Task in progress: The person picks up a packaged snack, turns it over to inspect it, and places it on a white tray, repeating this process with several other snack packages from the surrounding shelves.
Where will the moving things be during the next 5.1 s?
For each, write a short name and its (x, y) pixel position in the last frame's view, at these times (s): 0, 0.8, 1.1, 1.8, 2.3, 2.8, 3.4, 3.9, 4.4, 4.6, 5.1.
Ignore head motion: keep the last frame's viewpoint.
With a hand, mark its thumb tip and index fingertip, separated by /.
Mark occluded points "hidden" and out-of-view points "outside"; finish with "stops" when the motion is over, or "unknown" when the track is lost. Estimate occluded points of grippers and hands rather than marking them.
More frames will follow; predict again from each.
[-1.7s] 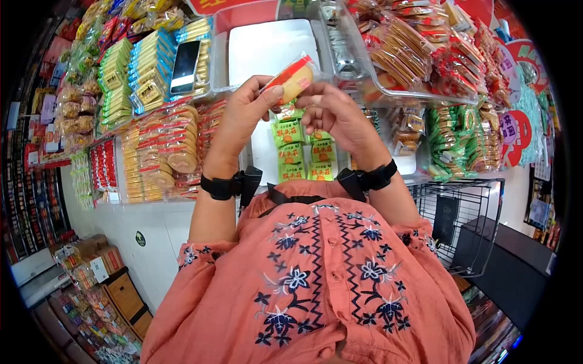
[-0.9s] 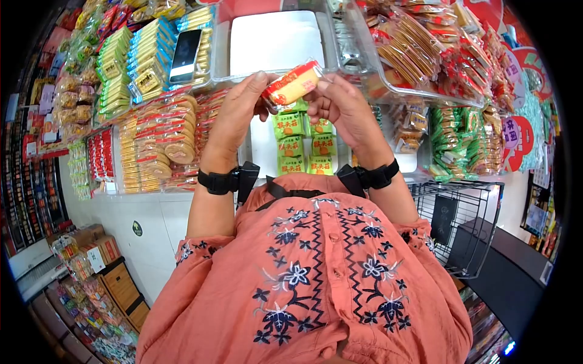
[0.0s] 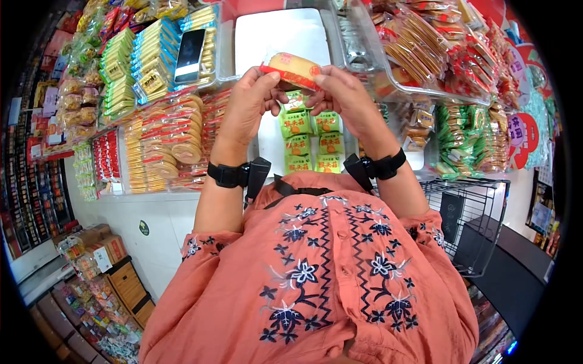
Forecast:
red and yellow wrapped biscuit packet: (292, 70) (297, 77) (298, 79) (299, 80) (296, 81) (289, 80) (293, 81) (295, 81) stops
left hand: (275, 74)/(280, 72) (271, 77)/(276, 78) (271, 78)/(276, 79) (272, 79)/(278, 81) (271, 78)/(275, 82) (262, 76)/(267, 75) (267, 77)/(271, 77) (268, 77)/(272, 78) (271, 75)/(273, 75) (272, 75)/(274, 75) (275, 74)/(274, 71)

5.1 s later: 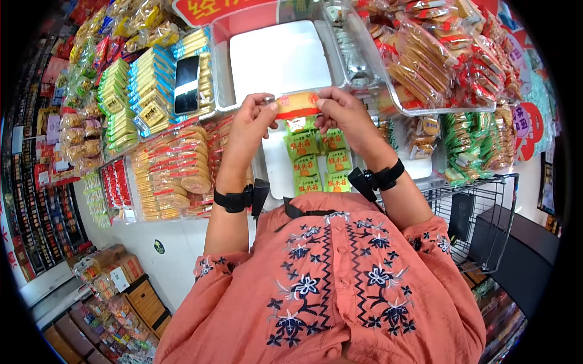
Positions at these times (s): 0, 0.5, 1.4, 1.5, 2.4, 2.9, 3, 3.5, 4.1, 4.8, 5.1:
red and yellow wrapped biscuit packet: (297, 105) (291, 88) (277, 74) (279, 73) (280, 76) (276, 77) (266, 65) (246, 33) (265, 47) (270, 56) (275, 55)
left hand: (276, 105)/(274, 100) (277, 88)/(273, 84) (266, 71)/(261, 75) (268, 71)/(263, 76) (271, 76)/(264, 80) (266, 75)/(260, 76) (256, 63)/(251, 64) (237, 31)/(232, 29) (250, 46)/(250, 42) (262, 56)/(263, 51) (270, 67)/(272, 64)
right hand: (320, 101)/(312, 100) (311, 81)/(303, 78) (307, 76)/(309, 71) (302, 79)/(309, 78) (296, 77)/(304, 84) stops

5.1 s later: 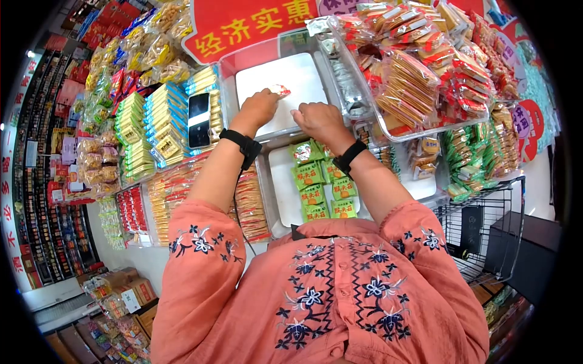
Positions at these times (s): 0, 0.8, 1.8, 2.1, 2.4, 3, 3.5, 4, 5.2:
red and yellow wrapped biscuit packet: (415, 66) (415, 66) (415, 66) (417, 74) (419, 54) (308, 139) (306, 132) (302, 137) (296, 143)
left hand: (275, 103)/(276, 100) (285, 114)/(286, 106) (355, 80)/(349, 66) (433, 97)/(434, 67) (441, 63)/(437, 50) (316, 116)/(319, 120) (275, 141)/(286, 137) (270, 146)/(278, 142) (264, 148)/(271, 145)
right hand: (296, 113)/(307, 117) (307, 134)/(309, 132) (362, 155)/(358, 150) (376, 158)/(369, 153) (382, 159)/(374, 153) (344, 137)/(329, 133) (334, 128)/(325, 129) (329, 136)/(321, 138) (323, 144)/(315, 146)

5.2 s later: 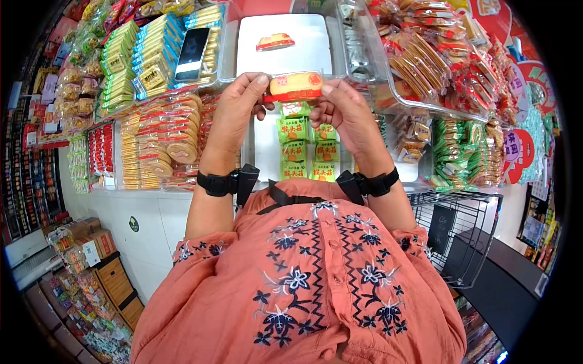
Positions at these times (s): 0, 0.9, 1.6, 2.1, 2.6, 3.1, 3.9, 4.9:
red and yellow wrapped biscuit packet: (295, 86) (295, 85) (296, 77) (293, 80) (260, 44) (266, 32) (276, 45) (269, 32)
left hand: (264, 78)/(270, 79) (264, 74)/(272, 78) (282, 83)/(289, 85) (283, 82)/(287, 81) (253, 37)/(257, 34) (261, 23)/(264, 25) (258, 30)/(266, 34) (249, 28)/(253, 30)
right hand: (328, 88)/(318, 89) (326, 87)/(316, 85) (321, 87)/(314, 86) (313, 93)/(307, 94) (316, 91)/(309, 90) (325, 86)/(317, 84) (298, 36)/(292, 38) (288, 32)/(284, 35)

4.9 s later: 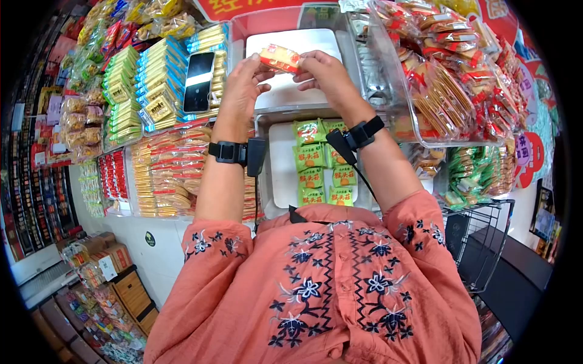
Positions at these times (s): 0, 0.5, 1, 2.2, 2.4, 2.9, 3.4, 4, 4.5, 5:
red and yellow wrapped biscuit packet: (280, 58) (282, 65) (286, 65) (291, 65) (292, 64) (285, 59) stops
left hand: (259, 58)/(263, 58) (260, 73)/(259, 65) (260, 79)/(262, 66) (277, 80)/(274, 66) (281, 75)/(277, 65) (271, 61)/(273, 69) (272, 66)/(261, 65) (267, 63)/(256, 61) (350, 23)/(345, 17) (453, 89)/(451, 65)
right hand: (301, 60)/(297, 62) (303, 66)/(299, 59) (312, 67)/(303, 55) (312, 71)/(305, 60) (313, 71)/(312, 52) (314, 69)/(318, 52) (313, 71)/(312, 57) (313, 71)/(311, 59) (310, 70)/(303, 70) (314, 70)/(307, 70)

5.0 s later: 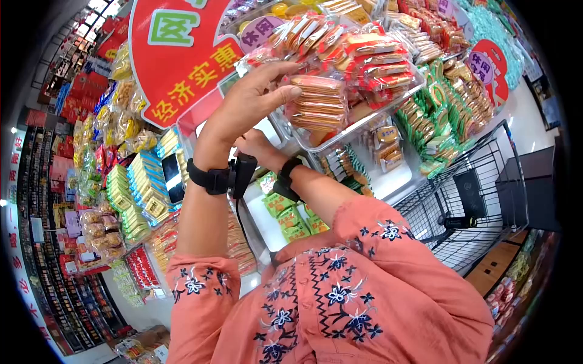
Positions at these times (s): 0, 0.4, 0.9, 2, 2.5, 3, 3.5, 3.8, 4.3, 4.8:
red and yellow wrapped biscuit packet: (317, 84) (316, 85) (285, 61) (224, 134) (228, 143) stops
left hand: (297, 93)/(296, 71) (299, 92)/(295, 76) (260, 57)/(268, 61) (205, 148)/(213, 145) (207, 154)/(215, 151) (211, 143)/(216, 141) (209, 141)/(215, 143) stops
right hand: (235, 138)/(231, 141) (234, 139)/(232, 141) (249, 175)/(242, 166) (234, 128)/(229, 132) (234, 134)/(234, 135) (236, 128)/(236, 131) (237, 130)/(238, 131) stops

